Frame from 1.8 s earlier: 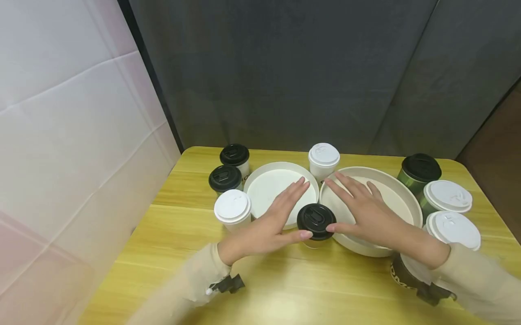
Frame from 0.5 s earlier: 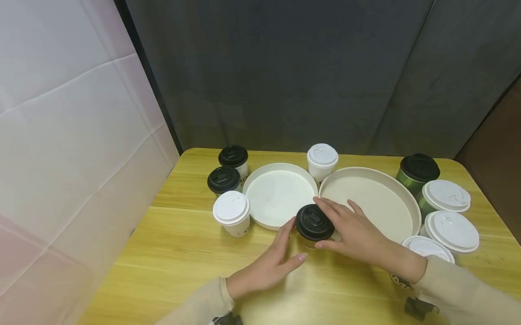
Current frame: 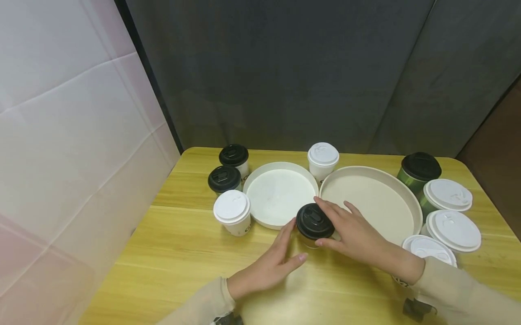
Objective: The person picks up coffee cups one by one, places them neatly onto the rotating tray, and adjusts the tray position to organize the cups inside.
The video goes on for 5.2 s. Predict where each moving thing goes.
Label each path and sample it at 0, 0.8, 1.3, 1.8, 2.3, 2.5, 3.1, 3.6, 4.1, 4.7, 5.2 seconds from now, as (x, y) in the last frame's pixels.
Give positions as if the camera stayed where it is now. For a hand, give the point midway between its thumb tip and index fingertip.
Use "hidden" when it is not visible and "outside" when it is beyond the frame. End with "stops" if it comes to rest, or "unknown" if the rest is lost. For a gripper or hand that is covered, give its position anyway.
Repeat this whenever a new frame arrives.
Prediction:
brown paper cup with black lid: (314, 227) (315, 225) (309, 218) (299, 208) (291, 203) (288, 202) stops
left hand: (289, 232) (289, 232) (284, 227) (274, 219) (268, 212) (266, 212) (266, 212) (266, 212) (265, 211) (264, 211) (265, 224)
right hand: (304, 219) (308, 218) (302, 211) (291, 204) (283, 197) (281, 197) stops

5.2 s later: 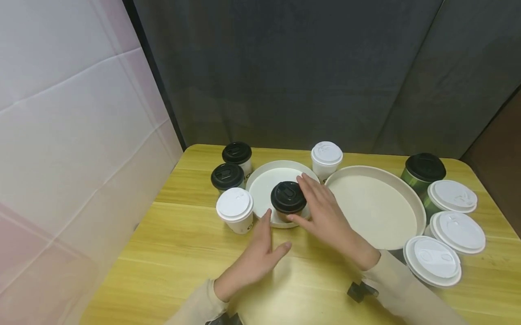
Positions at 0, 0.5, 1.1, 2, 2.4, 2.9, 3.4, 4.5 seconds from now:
brown paper cup with black lid: (288, 202) (288, 202) (288, 202) (278, 201) (275, 201) (276, 201) (276, 201) (268, 198)
left hand: (268, 222) (275, 241) (276, 242) (265, 238) (267, 242) (293, 248) (300, 244) (286, 246)
right hand: (282, 196) (294, 210) unknown

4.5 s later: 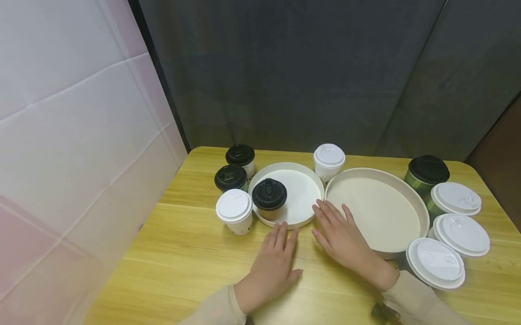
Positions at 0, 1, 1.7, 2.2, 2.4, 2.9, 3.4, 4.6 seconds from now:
brown paper cup with black lid: (270, 200) (267, 193) stops
left hand: (289, 248) (272, 241) (267, 234) (267, 234) (266, 234) (259, 221) (233, 202) (230, 203)

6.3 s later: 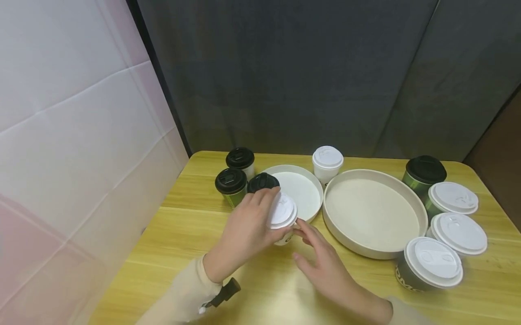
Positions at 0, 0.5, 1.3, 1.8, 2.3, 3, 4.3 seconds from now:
white lettered cup with white lid: (278, 218) (289, 209) (295, 200) (295, 199) (296, 199) (294, 201) (293, 202)
left hand: (274, 208) (282, 200) (289, 192) (290, 191) (290, 193) (289, 195) (291, 202)
right hand: (284, 234) (293, 223) (297, 215) (298, 213) (298, 213) (297, 215) (303, 209)

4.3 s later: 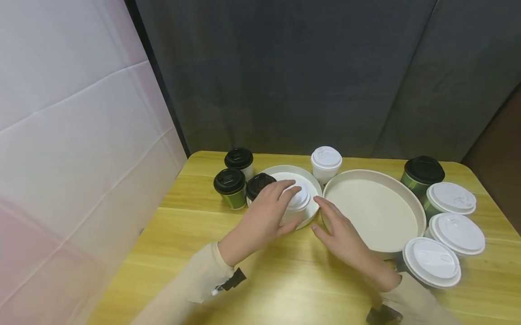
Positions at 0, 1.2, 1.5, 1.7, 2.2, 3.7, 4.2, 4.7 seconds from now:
white lettered cup with white lid: (292, 202) (292, 202) (292, 202) (292, 202) (292, 202) (284, 203) stops
left hand: (290, 202) (272, 241) (271, 241) (270, 240) (269, 238) (260, 233) (257, 232) (283, 248)
right hand: (302, 209) (300, 223) unknown

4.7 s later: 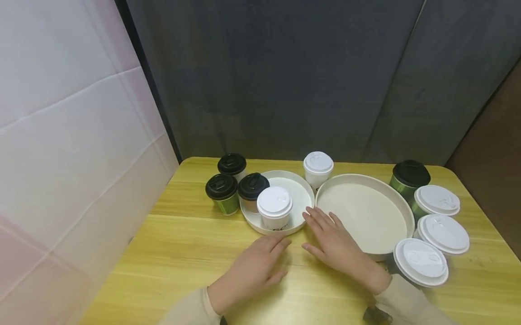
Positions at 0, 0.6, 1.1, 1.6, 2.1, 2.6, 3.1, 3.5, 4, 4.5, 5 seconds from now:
brown paper cup with black lid: (254, 193) (254, 193) (255, 191) (256, 186) (259, 181) stops
white lettered cup with white lid: (275, 209) (275, 209) (271, 208) (263, 207) (256, 203) stops
left hand: (277, 253) (287, 250) (282, 251) (269, 252) (257, 246) (253, 243) (248, 235) (226, 211) (214, 185) stops

